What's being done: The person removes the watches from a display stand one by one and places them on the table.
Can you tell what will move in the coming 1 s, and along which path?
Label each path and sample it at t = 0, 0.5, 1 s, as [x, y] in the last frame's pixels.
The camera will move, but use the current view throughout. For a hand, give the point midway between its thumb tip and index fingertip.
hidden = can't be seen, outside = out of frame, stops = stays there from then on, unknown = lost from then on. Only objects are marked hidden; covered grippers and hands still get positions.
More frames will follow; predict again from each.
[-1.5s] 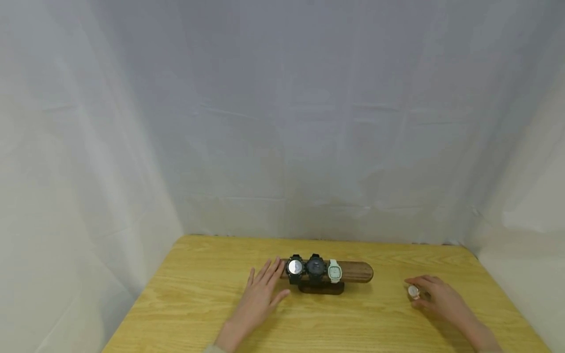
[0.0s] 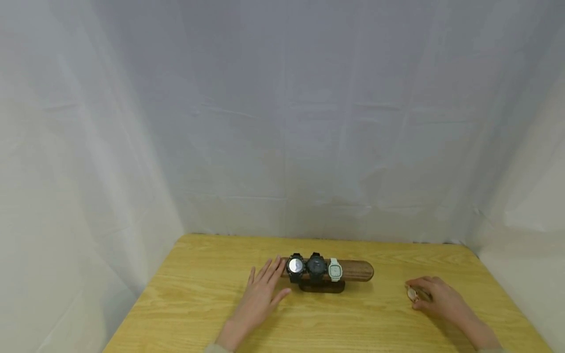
right hand: [397, 292] [397, 280] [391, 274]

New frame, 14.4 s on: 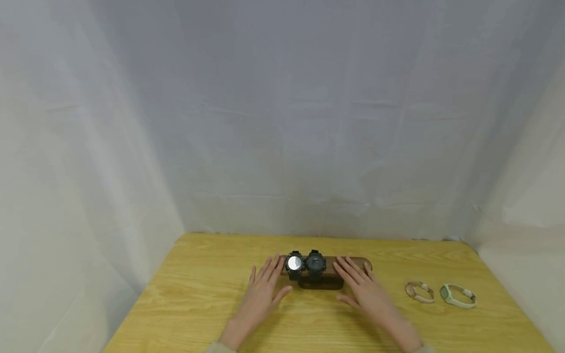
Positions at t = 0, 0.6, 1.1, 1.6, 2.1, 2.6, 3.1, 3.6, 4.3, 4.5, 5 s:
black sports watch with reflective face: [295, 264] [295, 264] [293, 263] [293, 262] [292, 262] [288, 262] [276, 262] [264, 262] [246, 268] [243, 273] [241, 280]
left hand: [280, 268] [284, 255] [289, 258] [289, 260] [288, 259] [283, 258] [272, 259] [259, 259] [243, 264] [240, 269] [239, 276]

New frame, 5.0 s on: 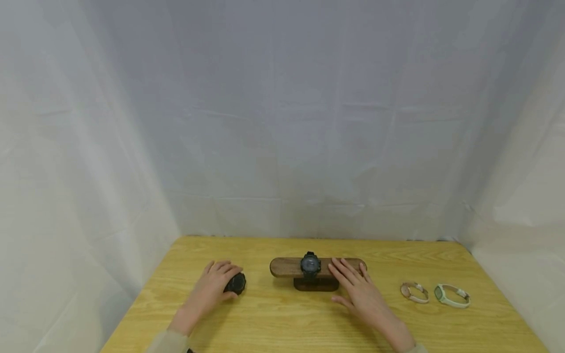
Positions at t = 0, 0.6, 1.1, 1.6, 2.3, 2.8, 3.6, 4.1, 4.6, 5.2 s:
black sports watch with dark dial: [310, 265] [310, 265] [310, 265] [310, 265] [310, 265] [310, 265] [303, 265] [295, 264] [285, 264] [276, 264]
left hand: [235, 279] [237, 280] [245, 271] [268, 256] [298, 258] [305, 262] [299, 262] [291, 262] [281, 262] [271, 262]

